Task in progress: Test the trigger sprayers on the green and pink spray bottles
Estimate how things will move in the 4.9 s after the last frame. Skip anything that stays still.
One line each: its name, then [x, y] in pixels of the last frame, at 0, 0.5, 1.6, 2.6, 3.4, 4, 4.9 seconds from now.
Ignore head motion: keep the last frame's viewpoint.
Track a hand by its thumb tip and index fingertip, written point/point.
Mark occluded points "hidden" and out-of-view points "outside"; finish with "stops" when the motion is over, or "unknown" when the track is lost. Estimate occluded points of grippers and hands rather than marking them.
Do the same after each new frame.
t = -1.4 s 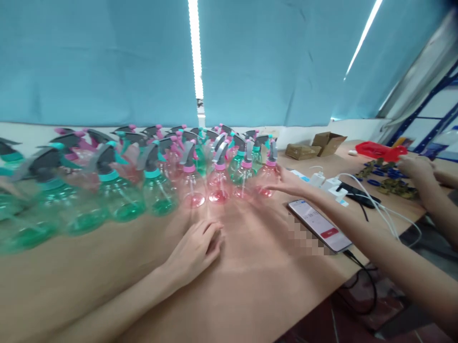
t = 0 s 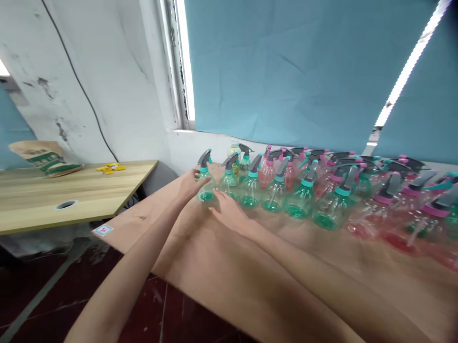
green spray bottle: [205, 183] [232, 213] [347, 234] [354, 232] [351, 231] stops
left hand: [211, 177]/[202, 173] [242, 215]/[223, 208] [365, 209]/[366, 199] [363, 216]/[369, 210] [362, 217]/[371, 204] [363, 215]/[368, 203] [356, 218]/[363, 214]
right hand: [212, 208]/[209, 188] [223, 239]/[234, 199] [339, 268]/[328, 215] [360, 260]/[343, 240] stops

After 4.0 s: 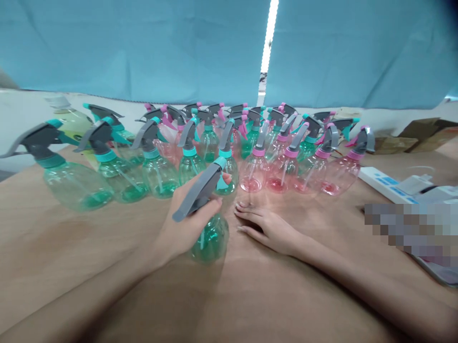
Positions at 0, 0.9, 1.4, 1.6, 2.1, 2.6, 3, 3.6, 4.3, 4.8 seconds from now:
left hand: [220, 198]/[229, 178] [214, 203]/[223, 195] [214, 199]/[223, 186] [217, 195]/[224, 175] [216, 196]/[222, 173] [216, 196]/[221, 173] [217, 197]/[223, 175] [221, 188]/[223, 181] [219, 186]/[221, 188] [217, 193]/[222, 172]

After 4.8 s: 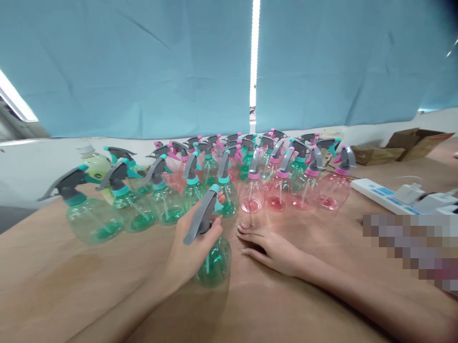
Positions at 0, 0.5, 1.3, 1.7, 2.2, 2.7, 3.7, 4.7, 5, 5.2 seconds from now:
left hand: [219, 218]/[223, 198] [221, 224]/[225, 197] [219, 226]/[225, 201] [219, 225]/[227, 210] [217, 223]/[222, 221] [220, 222]/[226, 201] [222, 221]/[226, 203] [218, 223]/[226, 212] [217, 223]/[223, 219] [216, 225]/[221, 220]

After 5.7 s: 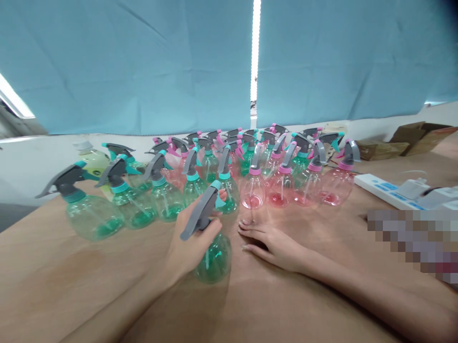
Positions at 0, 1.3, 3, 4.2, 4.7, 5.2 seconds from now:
green spray bottle: [213, 244] [212, 244] hidden [52, 285] [49, 260] [46, 239]
right hand: [246, 250]/[235, 233] [246, 250]/[235, 232] [245, 249]/[236, 232] [247, 251]/[239, 239] [247, 252]/[239, 241] [200, 266]/[192, 255]

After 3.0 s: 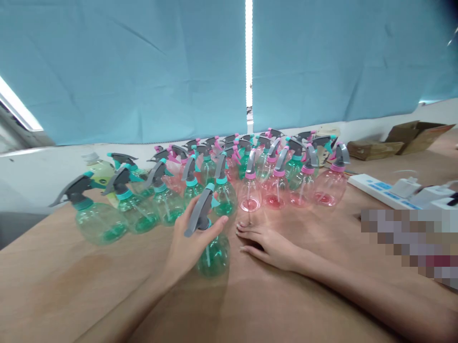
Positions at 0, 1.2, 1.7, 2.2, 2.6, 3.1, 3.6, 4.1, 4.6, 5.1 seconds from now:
green spray bottle: hidden [67, 287] [63, 262] [60, 242] [58, 228] stops
green spray bottle: [97, 217] [97, 217] [97, 217] [97, 217] [97, 217] [96, 230] [117, 281] [195, 265] [229, 244] [230, 243]
right hand: [243, 251]/[234, 234] [245, 252]/[238, 241] [245, 253]/[238, 243] [201, 268]/[193, 257] [76, 265]/[85, 230] [85, 249]/[98, 214] [92, 316]/[118, 257] [179, 299]/[186, 234] [234, 271]/[229, 225] [259, 241]/[253, 223]

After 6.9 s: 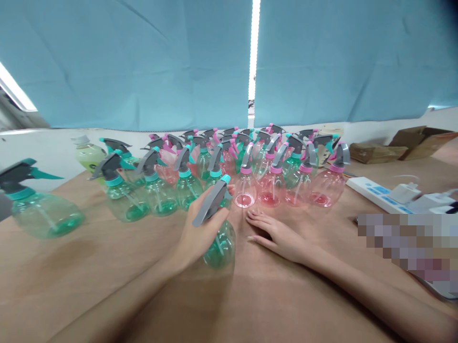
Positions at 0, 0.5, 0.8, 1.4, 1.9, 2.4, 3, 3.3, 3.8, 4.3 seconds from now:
left hand: [226, 208]/[235, 191] [224, 210]/[232, 203] [222, 213]/[229, 207] [224, 212]/[231, 204] [227, 207]/[233, 187] [227, 207]/[235, 186] [228, 208]/[236, 191] [224, 209]/[234, 198] [224, 212]/[231, 207] [224, 212]/[228, 209]

